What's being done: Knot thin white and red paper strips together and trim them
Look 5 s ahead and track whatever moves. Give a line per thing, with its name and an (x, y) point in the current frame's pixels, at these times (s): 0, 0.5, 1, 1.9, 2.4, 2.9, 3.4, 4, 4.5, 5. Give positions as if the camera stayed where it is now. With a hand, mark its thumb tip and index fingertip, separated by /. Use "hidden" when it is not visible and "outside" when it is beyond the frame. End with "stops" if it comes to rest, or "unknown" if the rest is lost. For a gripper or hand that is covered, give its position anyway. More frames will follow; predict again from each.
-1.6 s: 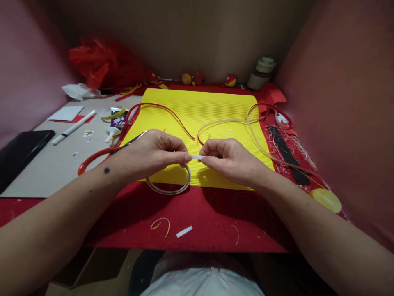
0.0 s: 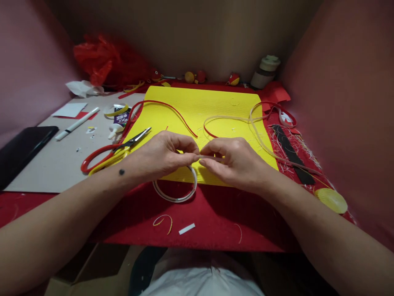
white tape roll: (175, 183) (170, 186) (167, 180) (172, 179) stops
shorter red paper strip: (155, 102) (155, 102) (155, 102) (155, 102) (150, 102) (146, 106) (144, 108) (142, 112) stops
left hand: (200, 157)/(196, 163) (199, 164)/(195, 163) (191, 159)/(185, 161) (114, 158)/(113, 157) (186, 129)/(192, 131) (187, 124)/(189, 127) (187, 120)/(194, 124) (201, 147)/(203, 149) (199, 151)/(202, 155) (199, 151)/(201, 156)
right hand: (202, 159)/(201, 159) (209, 159)/(209, 168) (205, 158)/(204, 164) (210, 156)/(206, 161) (210, 154)/(206, 157) (210, 154)/(206, 159) (210, 152)/(207, 157) stops

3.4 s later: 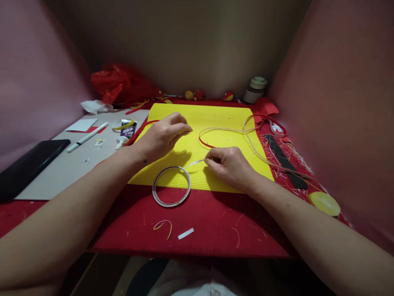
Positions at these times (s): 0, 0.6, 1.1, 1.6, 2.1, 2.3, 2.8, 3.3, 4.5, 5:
shorter red paper strip: (150, 123) (148, 126) (147, 129) (147, 129) (147, 129) (147, 129) (138, 128) (129, 123) (127, 144) (129, 145)
long red and white paper strip: (226, 129) (225, 130) (224, 130) (224, 130) (224, 130) (224, 130) (220, 124) (214, 111) (223, 115) (222, 116)
left hand: (187, 132)/(193, 135) (199, 155)/(201, 157) (198, 158)/(201, 163) (198, 159)/(200, 164) (196, 159)/(201, 162) (196, 159)/(201, 162) (201, 158)/(198, 163) (199, 164)/(195, 165) (199, 145)/(196, 149) (197, 143)/(196, 146)
right hand: (208, 160)/(205, 165) (208, 158)/(206, 164) (209, 159)/(207, 164) (209, 159)/(207, 164) (209, 159)/(207, 163) (209, 159)/(206, 163) (210, 153)/(206, 153) (213, 156)/(210, 157) stops

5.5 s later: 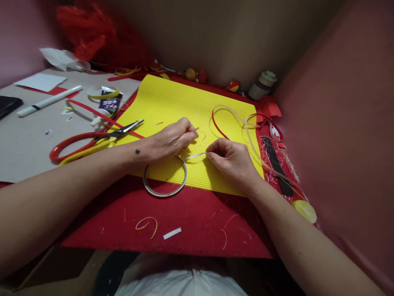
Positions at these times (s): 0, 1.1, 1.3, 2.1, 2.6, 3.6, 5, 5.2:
left hand: (199, 135)/(196, 138) (200, 150)/(201, 153) (201, 151)/(201, 154) stops

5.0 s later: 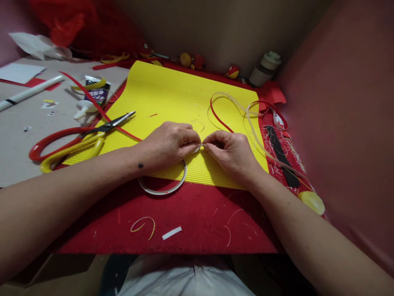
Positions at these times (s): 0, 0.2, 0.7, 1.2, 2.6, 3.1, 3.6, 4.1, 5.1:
shorter red paper strip: (105, 115) (105, 115) (107, 117) (107, 117) (112, 122) (111, 119) (111, 119) (111, 121) (112, 126)
left hand: (200, 145)/(200, 148) (201, 145)/(201, 148) (199, 144)/(199, 147) (196, 142)/(198, 146) (194, 133)/(196, 134) (197, 146)/(192, 151) (190, 145)/(190, 136) (189, 144)/(190, 145) (189, 144)/(190, 145)

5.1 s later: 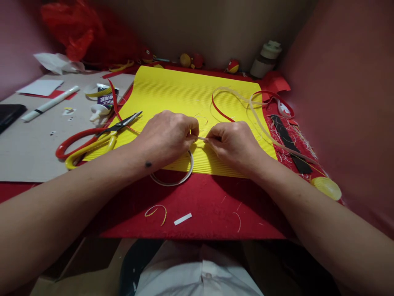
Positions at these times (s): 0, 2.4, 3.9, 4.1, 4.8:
red and yellow scissors: (103, 135) (133, 223) hidden hidden (90, 166)
shorter red paper strip: (122, 123) (139, 134) (163, 115) stops
long red and white paper strip: (232, 91) (241, 98) stops
left hand: (193, 137)/(195, 138) (151, 220)/(169, 215) (189, 169)/(185, 198) (197, 166)/(178, 196) unknown
right hand: (208, 139)/(206, 142) (206, 131)/(203, 136) (204, 132)/(200, 136) (205, 133)/(200, 136) (214, 125)/(210, 127)

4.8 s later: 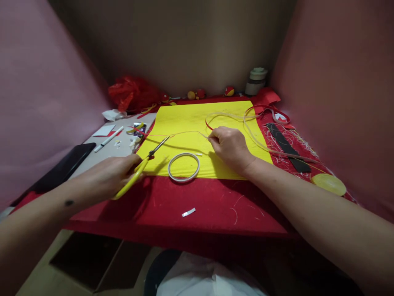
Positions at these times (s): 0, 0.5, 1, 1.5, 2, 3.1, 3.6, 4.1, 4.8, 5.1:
red and yellow scissors: (134, 161) (116, 159) stops
shorter red paper strip: (172, 135) (174, 136) (141, 140) (139, 139) (142, 140) (140, 139) (142, 136) (143, 138) (141, 135) (141, 135)
long red and white paper strip: (229, 115) (225, 113) (225, 114) (224, 116) (223, 115) (228, 116) (217, 112) stops
right hand: (211, 138)/(209, 140) (206, 142)/(205, 145) (208, 148)/(206, 145) (207, 146)/(208, 151) (206, 148)/(207, 155) (223, 139)/(223, 143) (193, 143)/(194, 147) (200, 136)/(202, 139) (215, 125)/(214, 130) (215, 125)/(214, 130)

